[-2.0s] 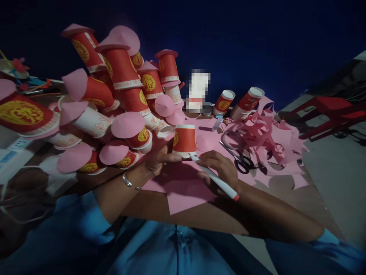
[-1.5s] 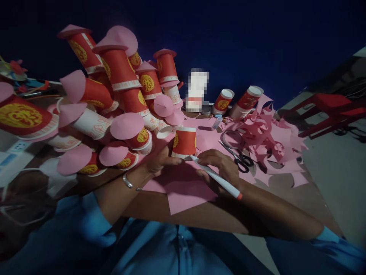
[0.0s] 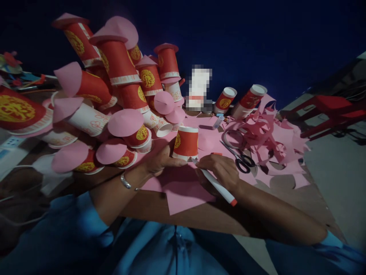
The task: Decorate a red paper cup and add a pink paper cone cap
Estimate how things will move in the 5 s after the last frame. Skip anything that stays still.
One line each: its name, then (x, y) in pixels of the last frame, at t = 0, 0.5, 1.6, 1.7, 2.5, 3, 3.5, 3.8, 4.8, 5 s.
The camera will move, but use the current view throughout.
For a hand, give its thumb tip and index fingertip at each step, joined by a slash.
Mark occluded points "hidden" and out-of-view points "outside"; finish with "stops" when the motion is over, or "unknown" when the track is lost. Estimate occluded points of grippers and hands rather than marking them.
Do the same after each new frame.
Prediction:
right hand: (197, 166)/(196, 169) (197, 172)/(195, 175) (196, 174)/(194, 175) (197, 171)/(195, 171) (197, 171)/(196, 167) (196, 171)/(195, 171) (199, 165)/(197, 167) (200, 168)/(197, 170) (193, 171)/(192, 172) (195, 174)/(192, 173)

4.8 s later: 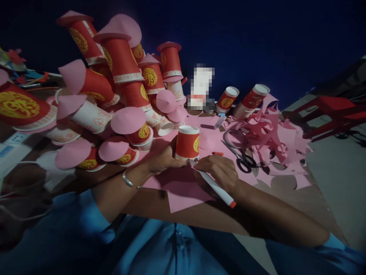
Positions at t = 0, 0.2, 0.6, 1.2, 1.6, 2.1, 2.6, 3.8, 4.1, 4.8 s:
red paper cup with gold emblem: (188, 144) (187, 142) (187, 137) (186, 141) (186, 142) (186, 141) (185, 141) (184, 139) (187, 135) (184, 141)
white marker with red end: (214, 186) (218, 188) (220, 176) (218, 185) (218, 185) (219, 182) (219, 187) (221, 178) (222, 174) (217, 185)
left hand: (192, 165)/(193, 142) (191, 165)/(193, 142) (189, 155)/(191, 131) (189, 162)/(191, 136) (189, 162)/(192, 135) (188, 163)/(193, 139) (188, 162)/(190, 135) (186, 160)/(190, 136) (185, 154)/(189, 131) (187, 163)/(192, 137)
right hand: (195, 170)/(193, 170) (197, 173)/(194, 171) (201, 162)/(200, 159) (199, 170)/(197, 169) (199, 170)/(196, 170) (200, 165)/(198, 166) (199, 169)/(197, 171) (201, 164)/(199, 161) (202, 160)/(201, 158) (198, 170)/(195, 170)

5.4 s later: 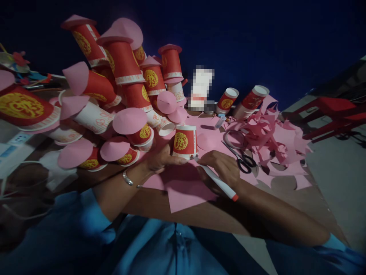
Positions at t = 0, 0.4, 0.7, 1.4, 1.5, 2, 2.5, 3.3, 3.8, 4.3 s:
right hand: (199, 165)/(197, 167) (200, 168)/(198, 170) (197, 171)/(196, 172) (195, 169)/(194, 169) (195, 169)/(193, 169) (200, 167)/(198, 165) (199, 164)/(198, 160) (198, 167)/(195, 165) stops

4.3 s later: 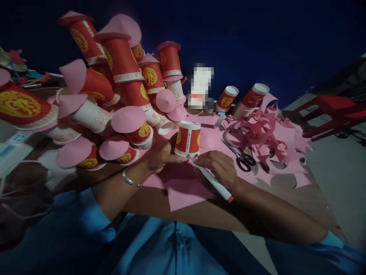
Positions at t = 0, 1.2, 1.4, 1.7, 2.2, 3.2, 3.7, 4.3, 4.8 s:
white marker with red end: (213, 181) (218, 178) (220, 180) (219, 177) (213, 181) (216, 180) (215, 181) (217, 181) (219, 179)
right hand: (195, 167)/(194, 165) (200, 162)/(197, 161) (201, 163)/(198, 162) (201, 163)/(199, 158) (195, 167)/(193, 162) (197, 165)/(196, 164) (195, 168)/(193, 165) (197, 166)/(195, 165) (201, 162)/(198, 161)

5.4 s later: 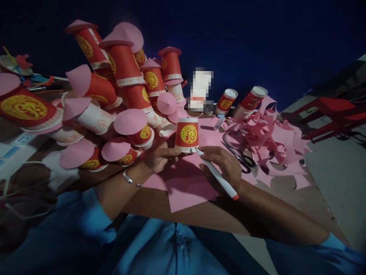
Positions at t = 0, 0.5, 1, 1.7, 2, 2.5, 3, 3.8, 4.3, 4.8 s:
white marker with red end: (219, 176) (217, 184) (216, 182) (215, 183) (214, 184) (217, 183) (219, 181) (217, 177) (217, 180) (217, 182)
left hand: (183, 152)/(190, 135) (186, 160)/(192, 138) (186, 160)/(194, 140) (186, 162)/(194, 143) (187, 164)/(195, 143) (184, 161)/(194, 144) (184, 161)/(194, 145) (184, 156)/(192, 140) stops
right hand: (200, 163)/(199, 159) (197, 170)/(195, 165) (197, 168)/(195, 166) (197, 168)/(195, 166) (194, 169)/(192, 166) (198, 168)/(196, 166) (199, 165)/(197, 164) (199, 165)/(197, 159) (198, 166)/(196, 162) (197, 169)/(196, 166)

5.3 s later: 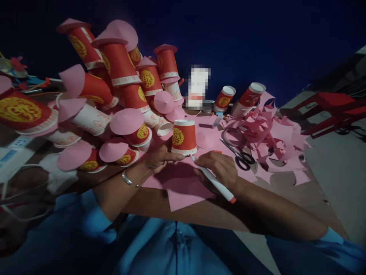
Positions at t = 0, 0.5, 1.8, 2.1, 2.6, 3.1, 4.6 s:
white marker with red end: (215, 181) (215, 181) (216, 180) (216, 181) (215, 181) (215, 180) (217, 173)
right hand: (196, 167)/(193, 165) (195, 166)/(194, 165) (197, 165)/(195, 165) (196, 165)/(194, 165) (196, 166)/(194, 165) (195, 164)/(193, 163) (198, 160)/(198, 156)

